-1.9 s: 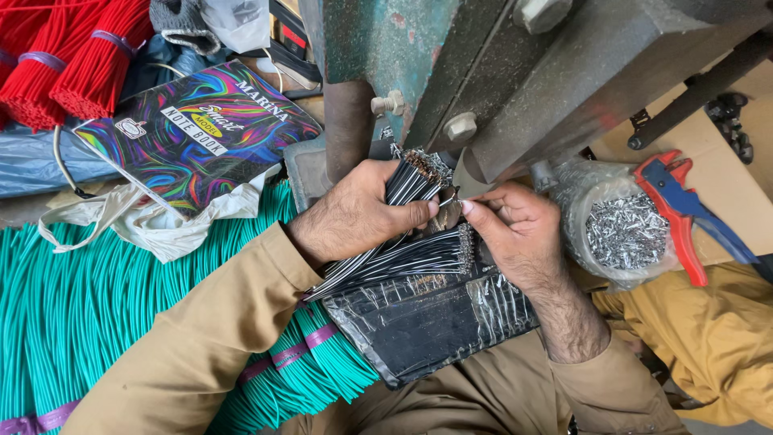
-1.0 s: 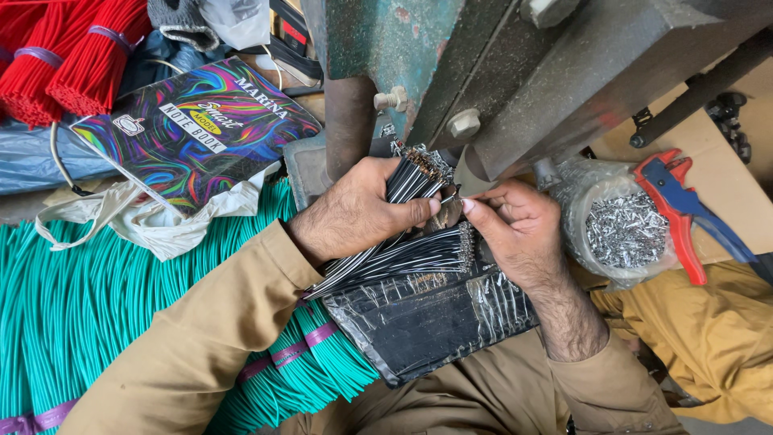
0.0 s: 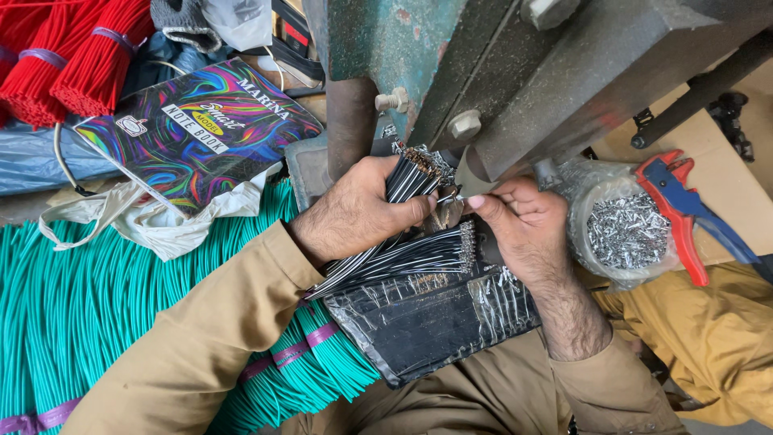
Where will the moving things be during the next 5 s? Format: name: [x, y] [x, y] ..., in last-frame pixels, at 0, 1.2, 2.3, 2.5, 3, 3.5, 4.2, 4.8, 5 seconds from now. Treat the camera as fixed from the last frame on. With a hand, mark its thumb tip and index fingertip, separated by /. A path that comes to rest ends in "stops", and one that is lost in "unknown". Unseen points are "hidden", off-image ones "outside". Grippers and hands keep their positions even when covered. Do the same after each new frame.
left hand: [431, 207]/[429, 200] [437, 211]/[440, 203] [425, 209]/[427, 199] [426, 208]/[423, 200] [440, 220]/[433, 207] [433, 214]/[438, 203] stops
right hand: [476, 200]/[479, 200] [498, 268]/[489, 255] [468, 206]/[469, 201] [470, 204]/[470, 197] [504, 245]/[496, 237] [492, 297]/[487, 280] [497, 288]/[491, 273] [491, 211]/[486, 203] [478, 200]/[481, 196]

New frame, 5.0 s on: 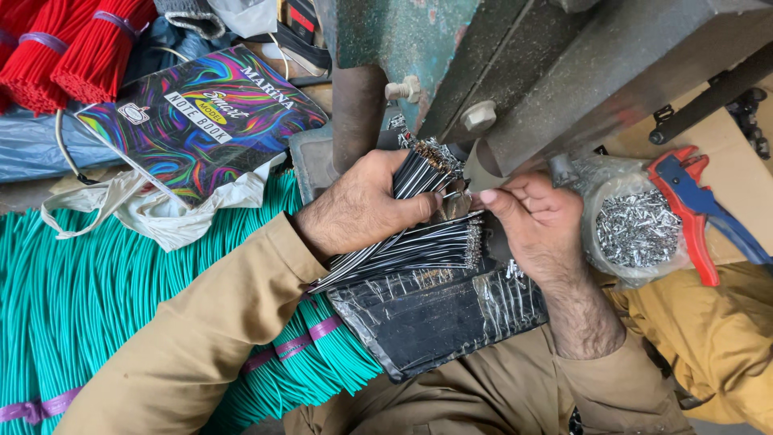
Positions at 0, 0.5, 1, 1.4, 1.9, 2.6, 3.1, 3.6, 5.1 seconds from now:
right hand: [485, 194]/[488, 190] [478, 199]/[479, 184] [504, 219]/[499, 211] [520, 261]/[521, 249] [514, 210]/[514, 198] [484, 196]/[480, 185] [472, 198]/[472, 189] [473, 200]/[472, 194] [508, 248]/[509, 235]

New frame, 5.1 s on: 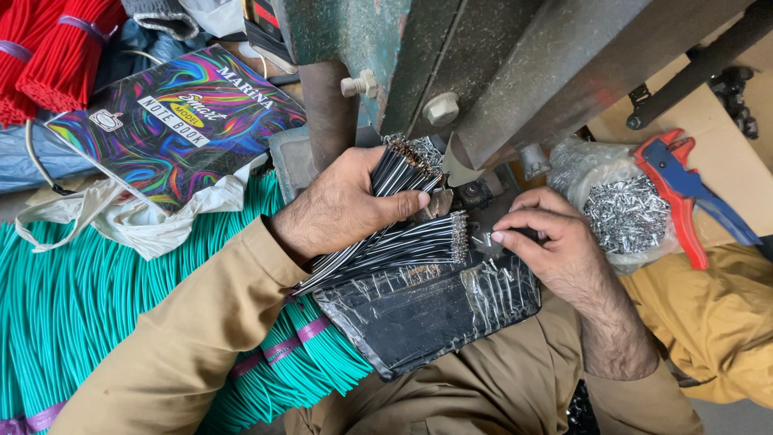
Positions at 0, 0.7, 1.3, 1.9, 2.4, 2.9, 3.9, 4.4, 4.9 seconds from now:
right hand: [499, 240]/[499, 226] [476, 194]/[468, 188] [461, 190]/[458, 179] [465, 206]/[461, 192] [492, 228]/[490, 220] [468, 188]/[467, 185] [463, 199]/[459, 188] [483, 237]/[480, 226] [471, 192]/[474, 190]

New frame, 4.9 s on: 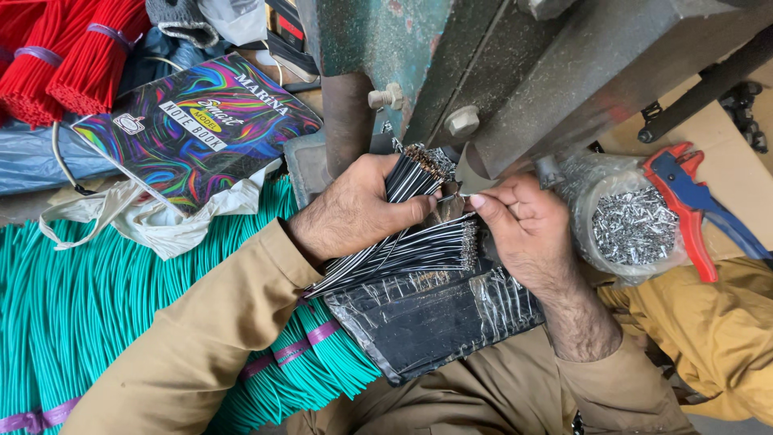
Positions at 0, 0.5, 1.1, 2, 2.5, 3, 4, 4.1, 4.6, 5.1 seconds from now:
right hand: [479, 201]/[482, 198] [468, 200]/[469, 194] [492, 228]/[485, 216] [515, 241]/[508, 230] [518, 228]/[516, 217] [478, 196]/[478, 192] [471, 200]/[470, 180] [468, 200]/[465, 187] [504, 239]/[499, 227] [506, 214]/[499, 202]

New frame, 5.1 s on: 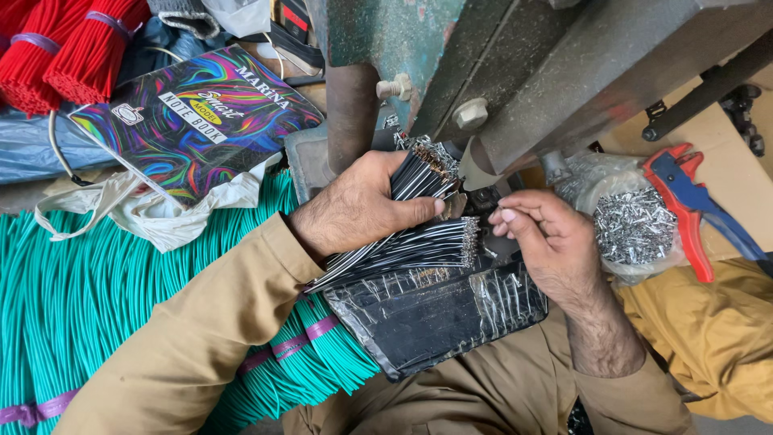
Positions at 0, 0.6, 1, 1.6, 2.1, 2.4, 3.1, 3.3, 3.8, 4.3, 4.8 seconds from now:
right hand: [506, 212]/[499, 200] [472, 197]/[470, 185] [470, 196]/[468, 188] [472, 196]/[470, 186] [470, 194]/[466, 189] [469, 194]/[465, 186] [470, 194]/[467, 186] [469, 193]/[465, 184] [470, 193]/[466, 183] [519, 260]/[512, 248] [523, 292]/[531, 281]

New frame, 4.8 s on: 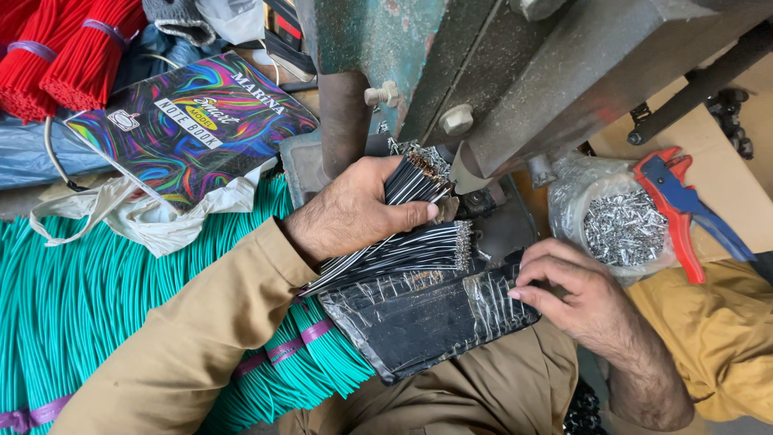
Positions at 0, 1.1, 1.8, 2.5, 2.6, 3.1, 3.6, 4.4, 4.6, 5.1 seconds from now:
left hand: [435, 213]/[436, 198] [422, 209]/[420, 197] [433, 217]/[431, 202] [429, 207]/[429, 198] [427, 206]/[427, 198] [424, 206]/[429, 191] [424, 206]/[427, 193] [425, 204]/[423, 193] [425, 204]/[422, 196] [428, 210]/[428, 199]
right hand: [517, 295]/[525, 284] [465, 199]/[463, 190] [491, 256]/[488, 243] [474, 198]/[475, 194] [474, 196]/[475, 193] [465, 198]/[463, 184] [466, 197]/[464, 192] [461, 197]/[459, 193] [472, 223]/[470, 215] [478, 307]/[482, 290]

